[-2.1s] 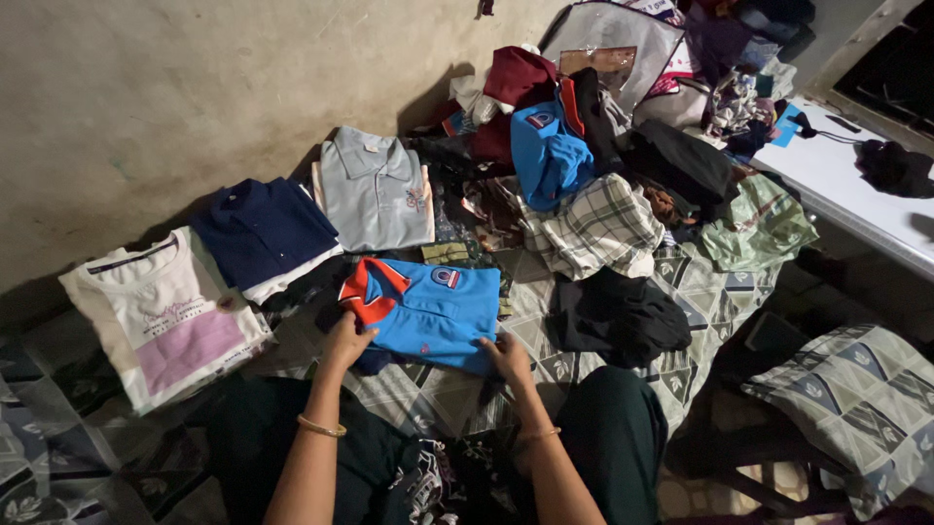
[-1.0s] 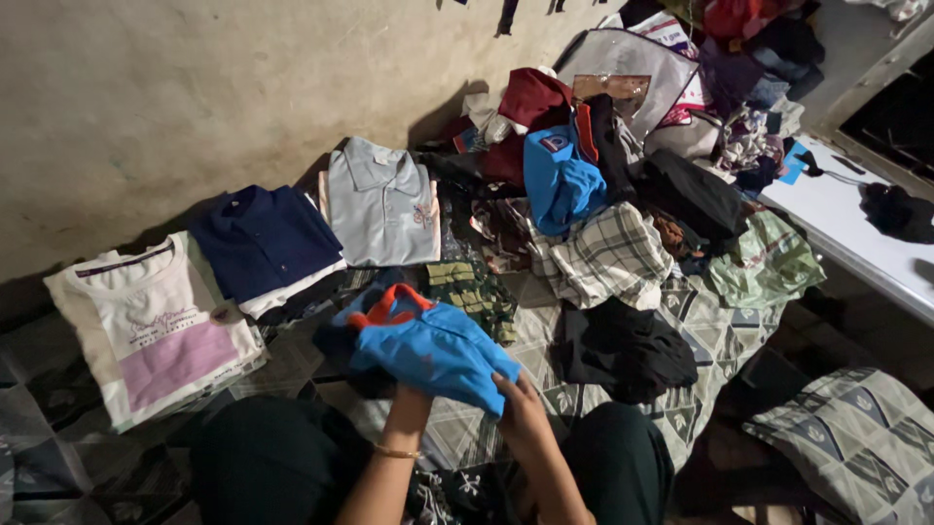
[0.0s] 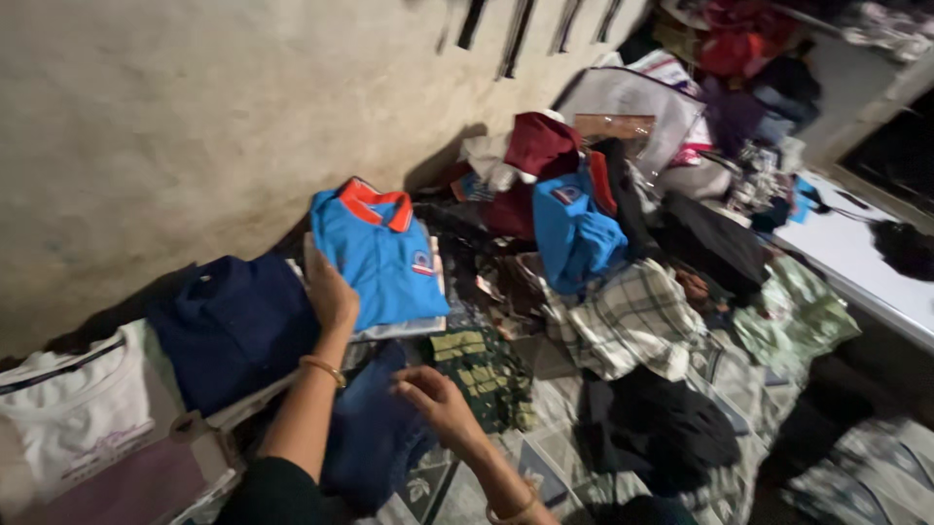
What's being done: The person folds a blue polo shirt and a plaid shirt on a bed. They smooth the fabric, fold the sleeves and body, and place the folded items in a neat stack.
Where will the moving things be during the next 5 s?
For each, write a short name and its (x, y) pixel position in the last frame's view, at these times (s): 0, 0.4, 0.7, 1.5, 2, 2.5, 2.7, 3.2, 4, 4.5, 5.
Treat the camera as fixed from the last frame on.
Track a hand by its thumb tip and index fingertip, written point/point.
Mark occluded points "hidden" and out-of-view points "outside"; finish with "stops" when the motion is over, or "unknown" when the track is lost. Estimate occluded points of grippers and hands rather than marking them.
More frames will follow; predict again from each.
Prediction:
blue polo shirt with orange collar: (576, 229) (576, 229) (576, 229) (571, 226) (508, 299) (467, 391) (485, 399) (485, 424) (469, 428) (482, 446) (459, 435)
left hand: (331, 262)/(311, 235) (416, 324)/(406, 287) (452, 393)/(448, 358) (463, 434)/(452, 400) (464, 434)/(452, 398) (455, 439)/(451, 399) (469, 429)/(448, 389) (453, 383)/(457, 380) (180, 416)/(205, 378) (282, 300)/(300, 282) (393, 349)/(390, 347)
right hand: (401, 385)/(395, 379) outside outside (559, 260)/(577, 248) (491, 390)/(497, 389) (509, 498)/(515, 479) (515, 513)/(527, 487) outside/(464, 522) (805, 496)/(792, 507) (678, 384)/(685, 366) (696, 433)/(720, 416)

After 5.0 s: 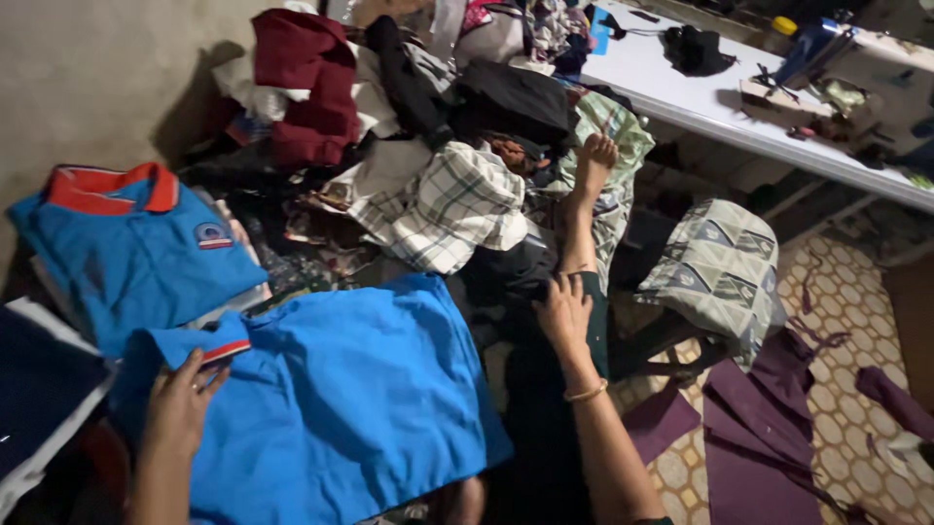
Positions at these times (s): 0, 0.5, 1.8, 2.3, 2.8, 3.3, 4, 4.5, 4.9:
blue polo shirt with orange collar: (321, 401) (326, 393) (332, 394) (330, 413) (310, 426) (308, 417) (320, 430) stops
left hand: (198, 354)/(195, 352) (201, 366)/(201, 363) (213, 365)/(215, 366) (184, 370)/(189, 374) (88, 381)/(121, 370) (84, 363)/(113, 351) (172, 432)/(183, 448) (185, 403)/(148, 416) (153, 419)/(133, 394)
right hand: (534, 304)/(549, 280) (583, 317)/(587, 320) (559, 281)/(589, 264) (535, 308)/(556, 308) (370, 313)/(358, 288) (417, 294)/(414, 275) (449, 351)/(451, 343) (437, 324)/(453, 316) (454, 324)/(456, 309)

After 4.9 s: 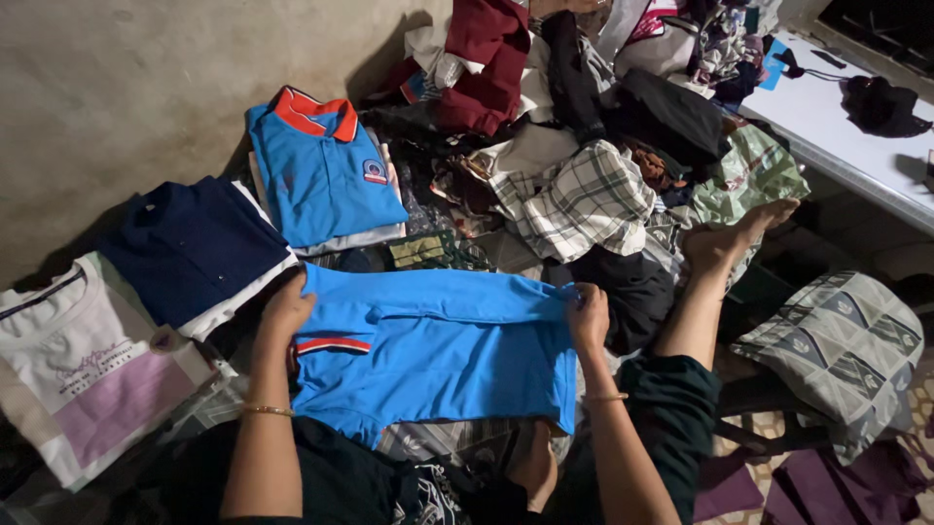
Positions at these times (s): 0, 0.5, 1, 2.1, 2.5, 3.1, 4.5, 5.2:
blue polo shirt with orange collar: (435, 347) (446, 349) (434, 347) (468, 310) (467, 300) (468, 274) (470, 312) (468, 306)
left hand: (314, 292)/(304, 268) (359, 264)/(363, 254) (350, 278)/(346, 265) (345, 387)/(361, 369) (346, 347)/(343, 343) (350, 284)/(326, 262) (395, 316)/(377, 277) (408, 343)/(385, 289)
right hand: (573, 299)/(578, 286) (541, 283)/(540, 270) (568, 300)/(574, 289) (589, 385)/(582, 359) (595, 337)/(593, 333) (603, 293)/(612, 296) (595, 308)/(609, 308) (599, 300)/(600, 316)

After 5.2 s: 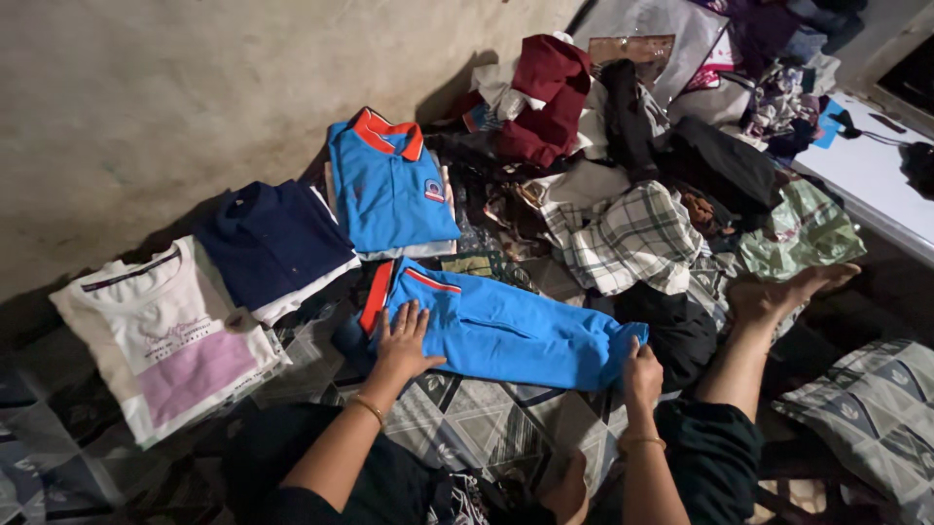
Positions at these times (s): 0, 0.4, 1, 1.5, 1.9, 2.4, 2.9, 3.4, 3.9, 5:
blue polo shirt with orange collar: (504, 331) (496, 328) (496, 328) (482, 325) (452, 321) (448, 318) (450, 316) (446, 317) (486, 379) (366, 289)
left hand: (443, 362)/(425, 308) (408, 256)/(401, 251) (404, 236)/(389, 229) (422, 282)/(430, 290) (411, 287)/(405, 300) (395, 295)/(374, 277) (431, 328)/(414, 305) (426, 296)/(460, 301) (457, 332)/(458, 338) (319, 335)/(321, 290)
right hand: (635, 335)/(635, 351) (618, 324)/(615, 336) (623, 333)/(620, 343) (575, 288)/(587, 283) (472, 285)/(479, 274) (505, 327)/(522, 320) (500, 301)/(503, 310) (448, 368)/(433, 341) (518, 418)/(513, 405) (414, 279)/(421, 258)

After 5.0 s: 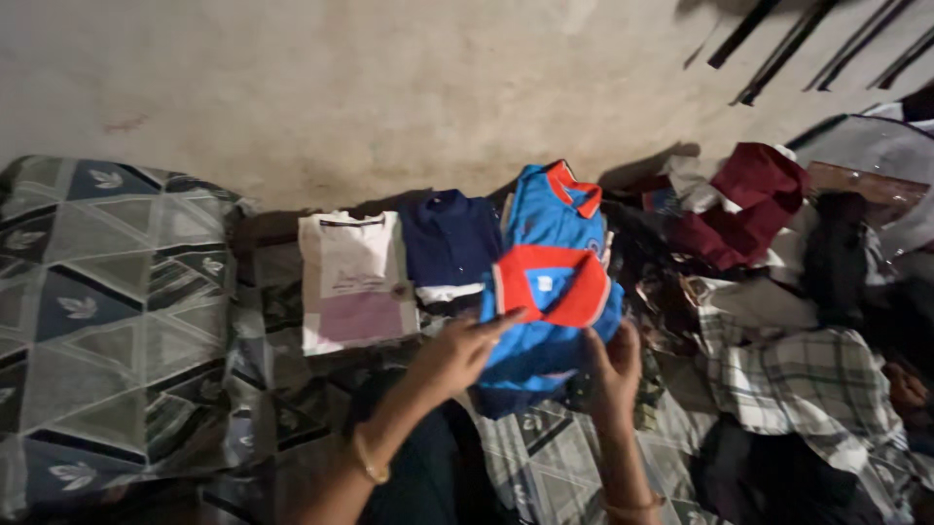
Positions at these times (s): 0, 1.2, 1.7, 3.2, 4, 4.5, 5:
blue polo shirt with orange collar: (549, 324) (357, 279) (355, 278) hidden (348, 288) stops
white plaid shirt: (800, 391) (800, 391) (800, 391) (785, 380) (630, 445) (631, 447) (631, 409)
left hand: (498, 345)/(523, 310) (344, 251)/(324, 222) (398, 267)/(388, 231) (827, 398)/(825, 345) (579, 482)/(587, 455) (652, 468)/(652, 443) (637, 388)/(637, 388)
right hand: (589, 334)/(602, 317) (389, 259)/(402, 229) (479, 330)/(492, 305) (824, 468)/(837, 457) (836, 482)/(828, 474) (731, 462)/(746, 457) (805, 466)/(798, 459)

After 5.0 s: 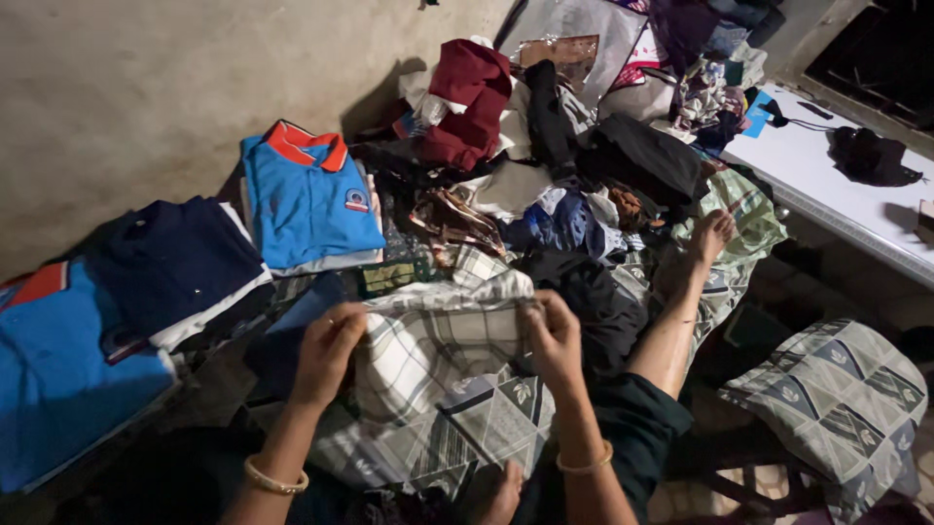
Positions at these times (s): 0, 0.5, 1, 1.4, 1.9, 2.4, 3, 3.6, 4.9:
white plaid shirt: (438, 332) (454, 350) (412, 343) (400, 298) (519, 180) (442, 375) (425, 373) (430, 346) (420, 356)
left hand: (366, 323)/(372, 322) (321, 359)/(314, 347) (79, 292)/(42, 274) (77, 124)/(42, 80) (262, 41)/outside (262, 310)/(272, 293) (386, 353)/(384, 343) (398, 313)/(396, 314) (409, 297)/(399, 291)
right hand: (532, 309)/(528, 307) (600, 270)/(602, 258) (724, 278)/(721, 267) (782, 203)/(785, 195) (833, 132)/(819, 128) outside/(429, 513) (508, 352)/(526, 333) (489, 343)/(485, 335) (456, 278)/(457, 277)

